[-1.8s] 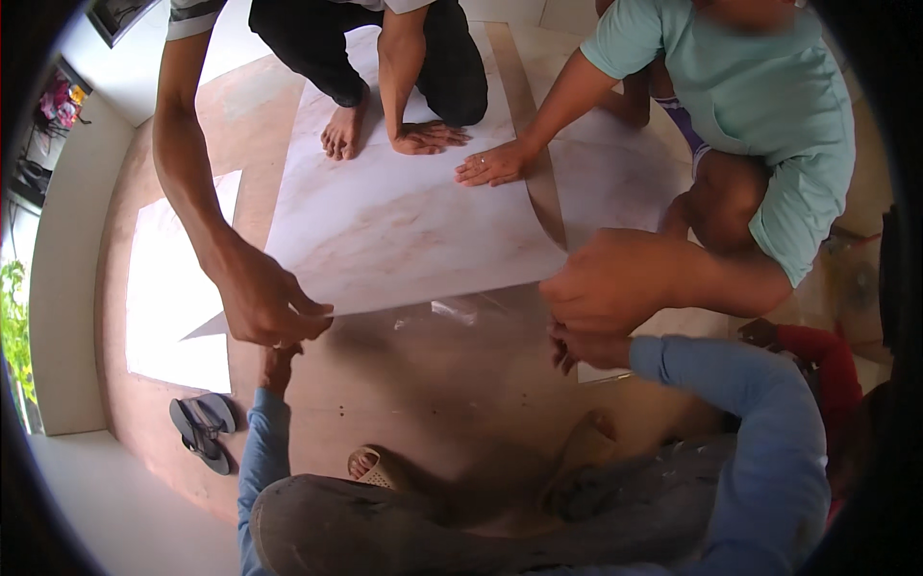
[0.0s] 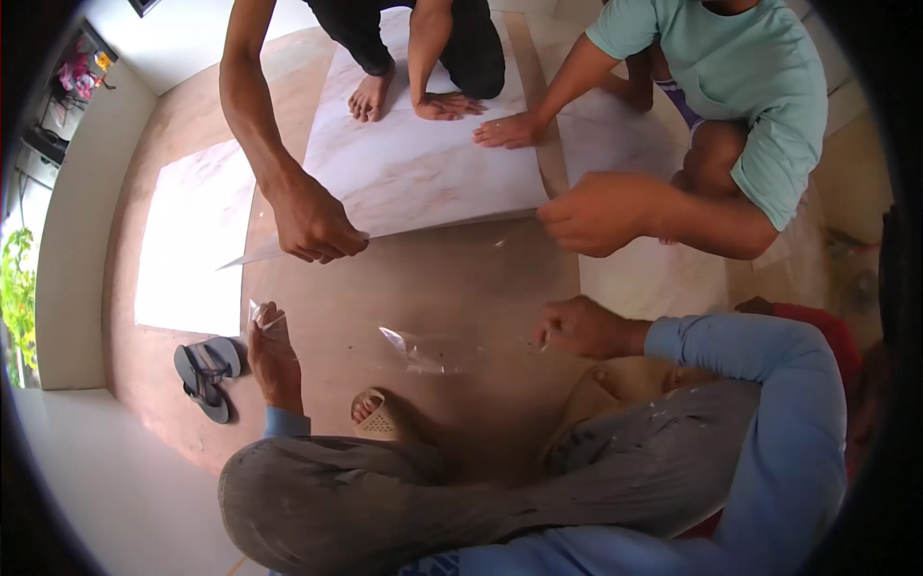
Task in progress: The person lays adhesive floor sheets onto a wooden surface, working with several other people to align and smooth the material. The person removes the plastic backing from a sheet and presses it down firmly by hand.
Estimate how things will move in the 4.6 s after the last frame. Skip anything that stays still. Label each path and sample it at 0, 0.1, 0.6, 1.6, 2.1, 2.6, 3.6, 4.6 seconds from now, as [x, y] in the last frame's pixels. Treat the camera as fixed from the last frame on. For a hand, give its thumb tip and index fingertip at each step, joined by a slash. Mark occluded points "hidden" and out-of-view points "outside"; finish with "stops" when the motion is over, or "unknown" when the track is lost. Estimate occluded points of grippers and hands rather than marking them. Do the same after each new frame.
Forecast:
marble-patterned adhesive floor sheet: [418, 180] [418, 180] [418, 180] [418, 180] [418, 180] [418, 180] [418, 180] [414, 255]
clear plastic backing film: [411, 324] [410, 331] [412, 365] [436, 429] [400, 471] [399, 462] [397, 445] [351, 409]
left hand: [252, 328]/[265, 318] [251, 337]/[261, 328] [229, 392]/[244, 394] [136, 426]/[169, 441] [122, 425]/[159, 440] [218, 497]/[203, 475] [176, 540]/[210, 543] [269, 330]/[283, 314]
right hand: [549, 335]/[554, 329] [546, 361]/[553, 360] [577, 425]/[583, 425] [656, 474]/[641, 461] outside outside [400, 335]/[403, 284] [293, 387]/[315, 389]

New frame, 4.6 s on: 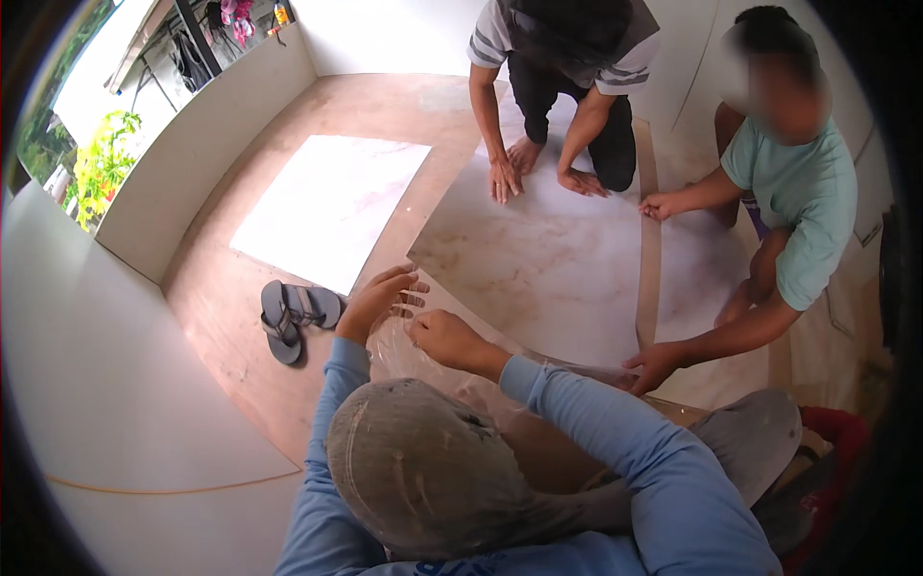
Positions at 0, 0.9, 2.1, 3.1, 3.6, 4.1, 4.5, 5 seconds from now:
marble-patterned adhesive floor sheet: [537, 274] [533, 265] [545, 275] [536, 252] [545, 256] [545, 252] [544, 256] [547, 262]
clear plastic backing film: [447, 367] [503, 371] [507, 393] [635, 469] [678, 478] [678, 474] [679, 468] [668, 467]
left hand: [411, 272]/[420, 272] [383, 377]/[392, 377] [418, 308]/[408, 291] [384, 295]/[388, 295] [393, 289]/[395, 290] [392, 293]/[393, 296] stops
right hand: [408, 326]/[421, 340] [376, 398]/[387, 405] [414, 422]/[417, 421] outside unknown

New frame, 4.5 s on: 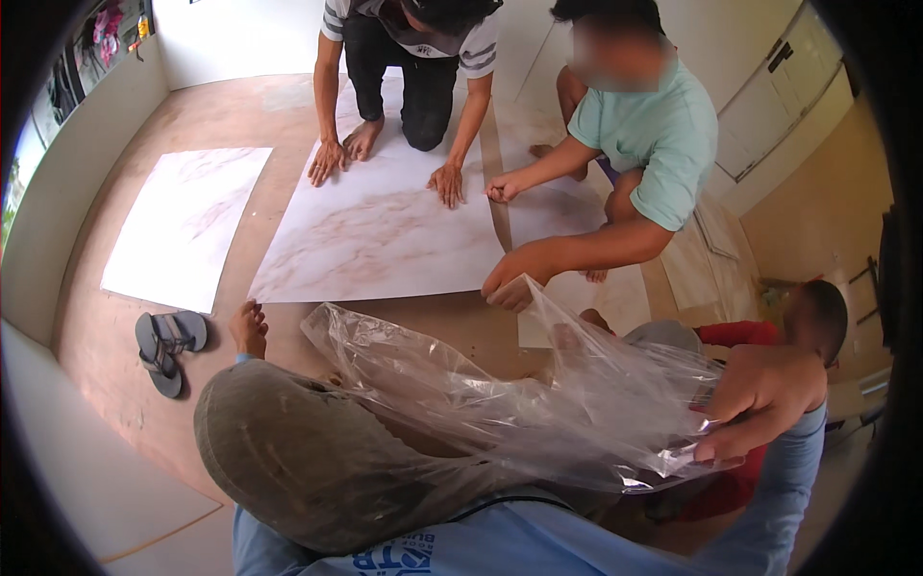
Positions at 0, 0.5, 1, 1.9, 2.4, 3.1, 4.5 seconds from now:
marble-patterned adhesive floor sheet: [384, 233] [388, 239] [385, 253] [384, 252] [381, 247] [390, 254] [360, 262]
clear plastic backing film: [548, 400] [536, 402] [541, 395] [551, 407] [583, 412] [697, 273] hidden
left hand: [251, 299]/[253, 302] [254, 300]/[257, 302] [256, 308]/[257, 310] [260, 315]/[261, 318] [262, 317]/[264, 321] [268, 314]/[270, 318] [226, 229]/[221, 243]
right hand: [706, 462]/[728, 449] [663, 463]/[695, 447] [661, 464]/[691, 448] [669, 488]/[693, 474] [752, 485]/[751, 470] [794, 245]/[794, 246] [528, 170]/[551, 179]

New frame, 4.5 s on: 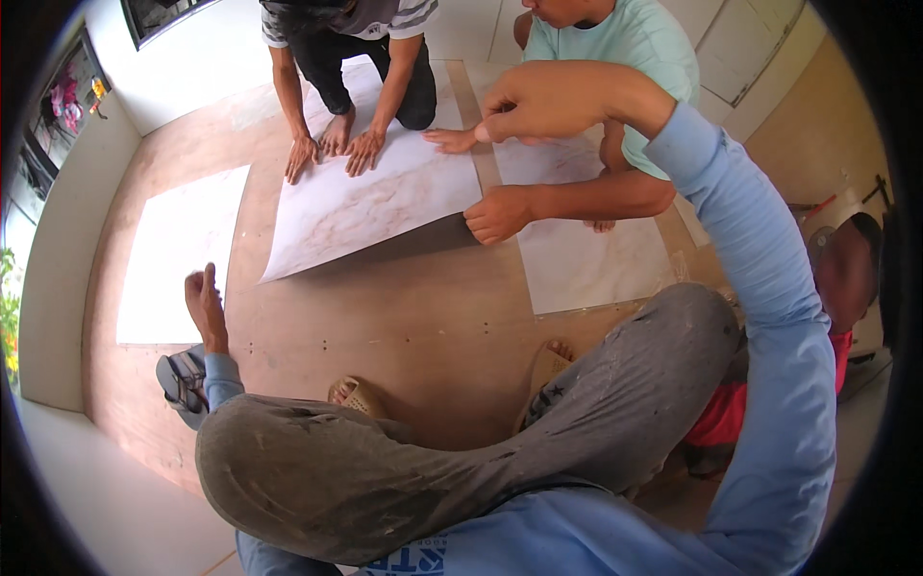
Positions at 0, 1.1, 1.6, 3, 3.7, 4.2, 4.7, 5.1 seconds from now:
left hand: [209, 264]/[209, 277] [250, 227]/[247, 242] [247, 247]/[246, 243] [270, 248]/[257, 232] [267, 251]/[253, 236] unknown
right hand: [487, 138]/[519, 140] [395, 204]/[414, 203] [307, 210]/[322, 213] [290, 180]/[292, 158] [247, 197]/[246, 172] [301, 193]/[310, 170] stops

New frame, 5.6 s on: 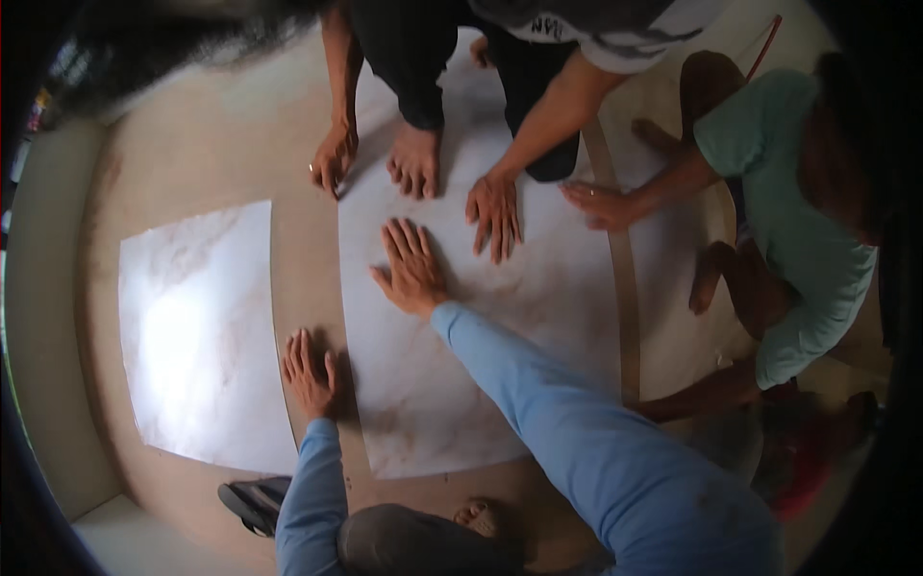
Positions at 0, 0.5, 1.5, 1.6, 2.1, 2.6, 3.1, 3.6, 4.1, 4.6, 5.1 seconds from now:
left hand: [329, 349]/[302, 324] [330, 349]/[305, 326] [323, 346]/[296, 324] [322, 346]/[296, 324] [321, 348]/[293, 326] [321, 346]/[291, 324] [356, 352]/[334, 328] [420, 392]/[398, 368] [444, 405]/[429, 381] [467, 426]/[466, 398] [527, 405]/[530, 357]
right hand: [374, 264]/[388, 221] [378, 264]/[391, 222] [422, 326]/[432, 285] [422, 326]/[432, 285] [481, 398]/[486, 363] [486, 400]/[491, 365] [495, 431]/[502, 398] [493, 443]/[502, 415] [503, 441]/[510, 414] [510, 426]/[514, 398] [556, 279]/[571, 251]

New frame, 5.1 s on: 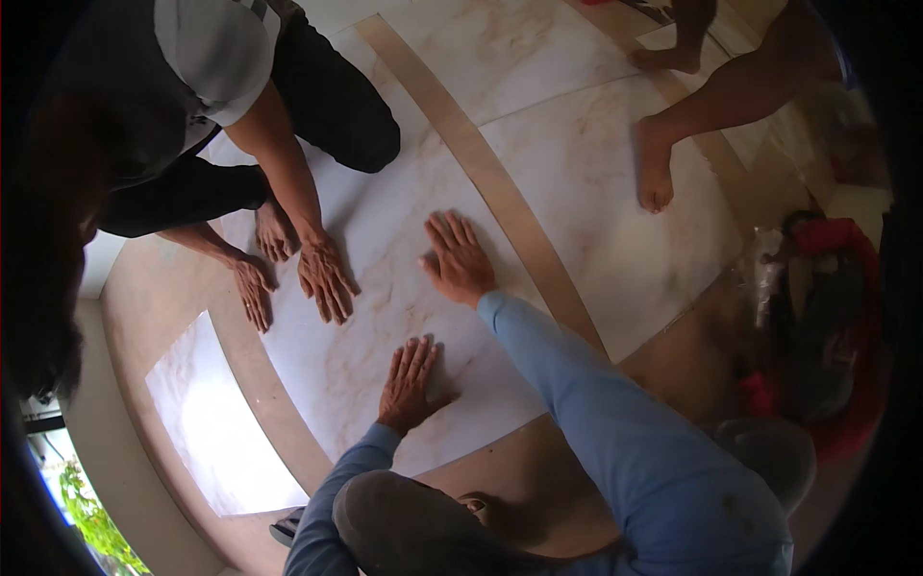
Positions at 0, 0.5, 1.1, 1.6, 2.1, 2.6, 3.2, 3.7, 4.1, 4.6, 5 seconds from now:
left hand: [453, 395]/[434, 346] [467, 340]/[445, 278] [460, 284]/[433, 260] [466, 313]/[453, 287] [441, 286]/[425, 262] [445, 289]/[427, 262] [449, 289]/[431, 261] [449, 282]/[429, 254] [342, 326]/[315, 329] [324, 374]/[304, 382] [314, 374]/[305, 377]
right hand: [423, 259]/[431, 222] [413, 180]/[426, 145] [419, 226]/[415, 195] [434, 249]/[430, 222] [440, 264]/[436, 234] [394, 174]/[395, 151] [366, 117]/[374, 106] [356, 163]/[351, 140] [367, 231]/[356, 202] [373, 382]/[343, 369] [355, 295]/[337, 268]

